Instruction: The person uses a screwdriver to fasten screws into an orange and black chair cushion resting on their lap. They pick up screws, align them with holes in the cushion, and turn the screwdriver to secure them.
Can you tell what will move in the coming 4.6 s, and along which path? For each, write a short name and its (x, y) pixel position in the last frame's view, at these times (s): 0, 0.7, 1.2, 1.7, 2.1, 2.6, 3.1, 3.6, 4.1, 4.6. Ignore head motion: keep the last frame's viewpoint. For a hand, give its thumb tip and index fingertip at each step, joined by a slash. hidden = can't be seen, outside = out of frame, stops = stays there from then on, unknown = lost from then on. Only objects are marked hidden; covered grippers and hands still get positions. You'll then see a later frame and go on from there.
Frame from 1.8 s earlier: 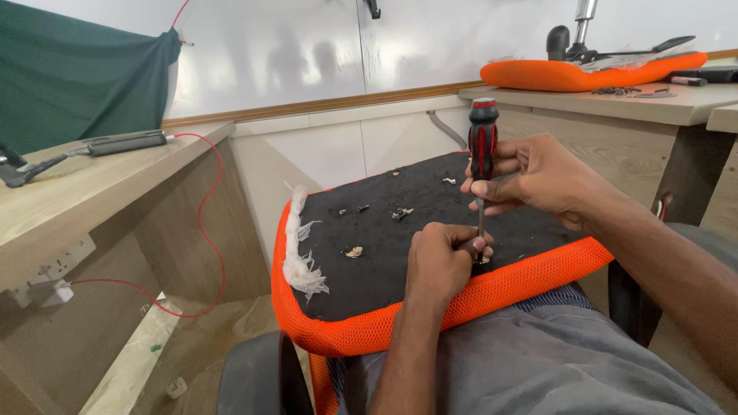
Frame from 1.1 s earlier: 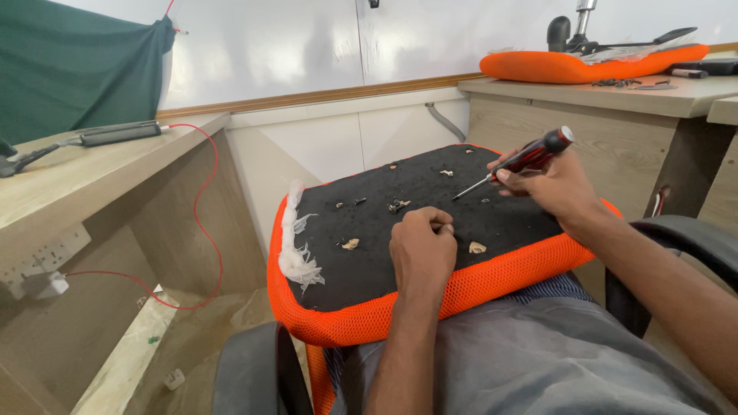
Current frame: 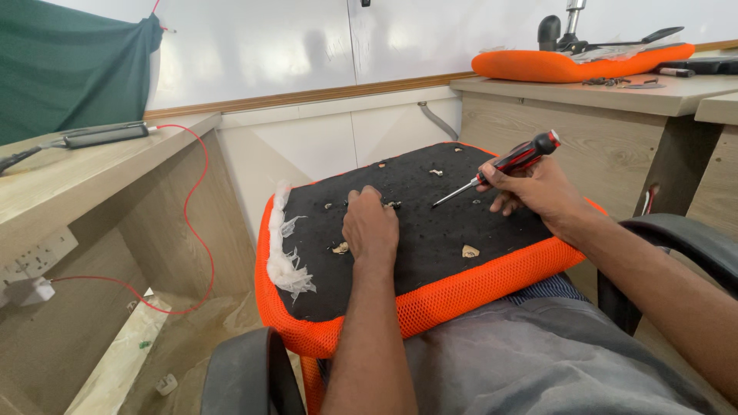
red and black screwdriver: (500, 167) (536, 157) (543, 169) (543, 169) (544, 156) (556, 175) (547, 161) (550, 151) (564, 168) (552, 170)
orange and black chair cushion: (415, 231) (415, 229) (419, 221) (412, 218) (416, 216) (412, 216) (417, 214) (417, 214) (412, 221) (411, 218)
left hand: (384, 207)/(375, 197) (403, 232)/(398, 249) (359, 221)/(348, 232) (338, 209)/(328, 225) (337, 214)/(328, 230) (310, 210)/(301, 225) (335, 218)/(324, 235) (331, 232)/(343, 242) (282, 223)/(296, 234) (321, 228)/(320, 243)
right hand: (486, 170)/(485, 178) (511, 166)/(509, 151) (518, 184)/(511, 172) (517, 183)/(515, 183) (515, 166)/(529, 164) (523, 186)/(537, 192) (517, 175)/(529, 176) (515, 167)/(515, 172) (524, 191)/(528, 195) (533, 189)/(546, 190)

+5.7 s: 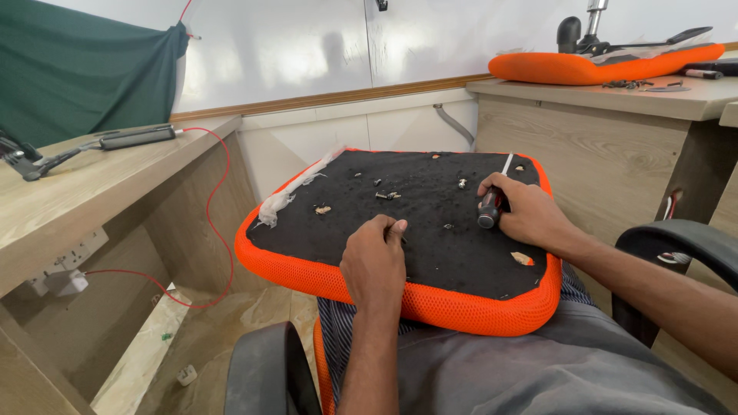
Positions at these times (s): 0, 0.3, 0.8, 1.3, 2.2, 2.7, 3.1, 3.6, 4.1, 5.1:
left hand: (402, 220)/(395, 233) (406, 232)/(399, 225) (484, 225)/(474, 217) (523, 240)/(519, 230) (519, 240)/(518, 229) (535, 245)/(518, 238) (518, 241)/(517, 228) (517, 242)/(514, 228) (521, 240)/(515, 223) (521, 251)/(525, 230)
right hand: (496, 213)/(483, 193) (495, 216)/(481, 198) (489, 200)/(486, 188) (489, 212)/(487, 197) (497, 220)/(488, 197) (492, 222)/(485, 200) (500, 220)/(486, 201) stops

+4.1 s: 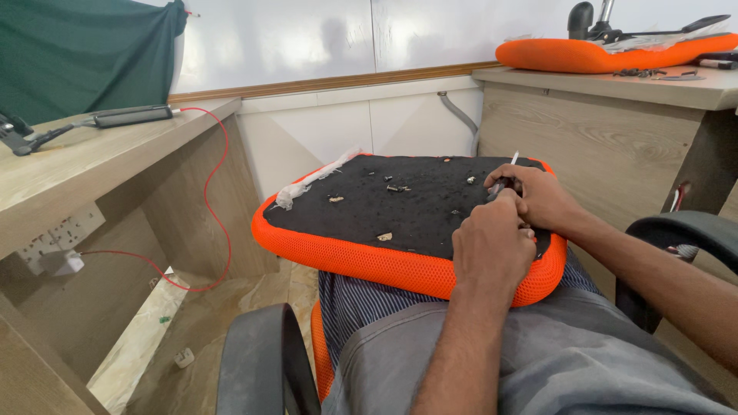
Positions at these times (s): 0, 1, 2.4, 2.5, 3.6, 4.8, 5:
red and black screwdriver: (502, 186) (504, 185) (495, 185) (496, 185) (505, 164) (536, 123) (534, 127)
orange and black chair cushion: (415, 219) (415, 219) (395, 211) (396, 211) (413, 213) (418, 210) (418, 210)
left hand: (528, 226)/(522, 208) (528, 237)/(532, 216) (485, 242)/(473, 234) (483, 241)/(471, 233) (482, 244)/(480, 237) (486, 243)/(472, 237) (486, 242)/(473, 236)
right hand: (511, 204)/(491, 188) (506, 206)/(492, 188) (496, 200)/(493, 191) (498, 200)/(492, 189) (489, 171)/(491, 176) (521, 104)/(524, 133) (517, 109)/(520, 141)

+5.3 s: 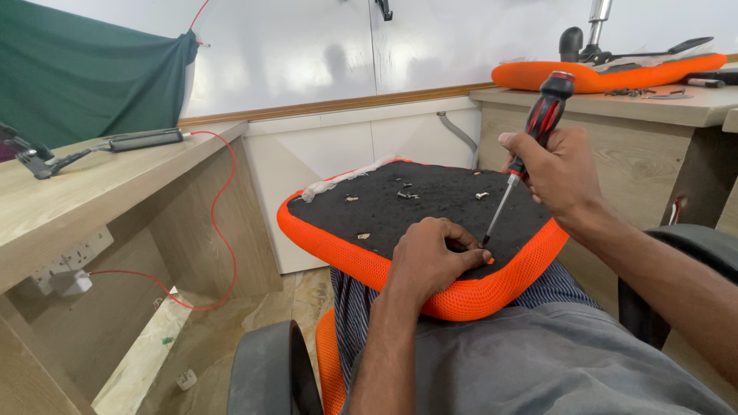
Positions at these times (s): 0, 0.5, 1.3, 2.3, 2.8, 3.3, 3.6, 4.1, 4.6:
red and black screwdriver: (525, 154) (525, 153) (518, 153) (522, 151) (523, 152) (525, 153) (524, 153) (512, 152) (477, 157)
right hand: (507, 137)/(511, 170) (509, 138)/(514, 169) (492, 131)/(517, 174) (499, 133)/(520, 172) (500, 135)/(521, 171) (501, 134)/(522, 173) (498, 134)/(511, 164) (477, 139)/(497, 115) (470, 184)/(461, 163)

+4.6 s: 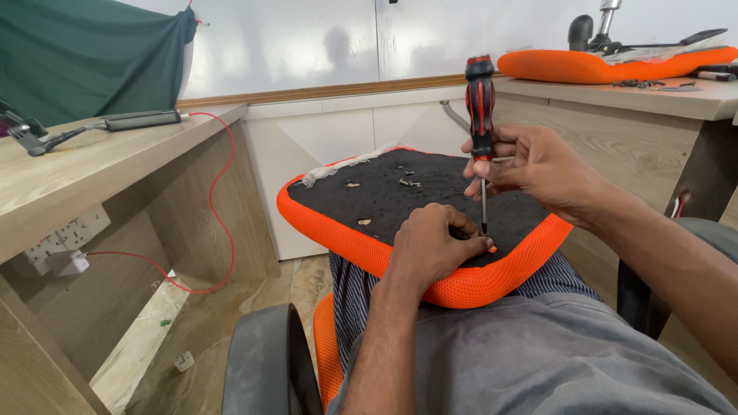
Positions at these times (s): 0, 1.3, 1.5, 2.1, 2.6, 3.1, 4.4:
red and black screwdriver: (482, 143) (487, 145) (488, 144) (484, 144) (489, 146) (487, 149) (499, 149)
left hand: (488, 246)/(477, 241) (488, 250)/(477, 245) (487, 251)/(477, 246) (490, 251)/(479, 244) (497, 211)/(485, 212) (492, 211)/(489, 209) (493, 217)/(490, 210)
right hand: (474, 170)/(465, 149) (485, 183)/(474, 169) (487, 184)/(479, 173) (483, 193)/(475, 171) (481, 189)/(482, 185) (506, 148)/(475, 149) (502, 142)/(489, 131)

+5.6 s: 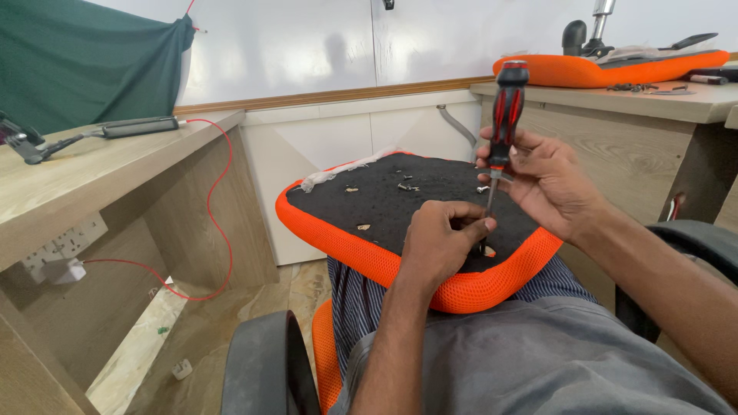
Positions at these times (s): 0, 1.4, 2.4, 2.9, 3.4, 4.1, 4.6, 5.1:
right hand: (505, 146)/(481, 130) (516, 131)/(478, 132) (498, 138)/(477, 134) (497, 140)/(482, 134) (491, 150)/(491, 138) (497, 150)/(501, 142) (510, 141)/(480, 139) (520, 136)/(475, 145)

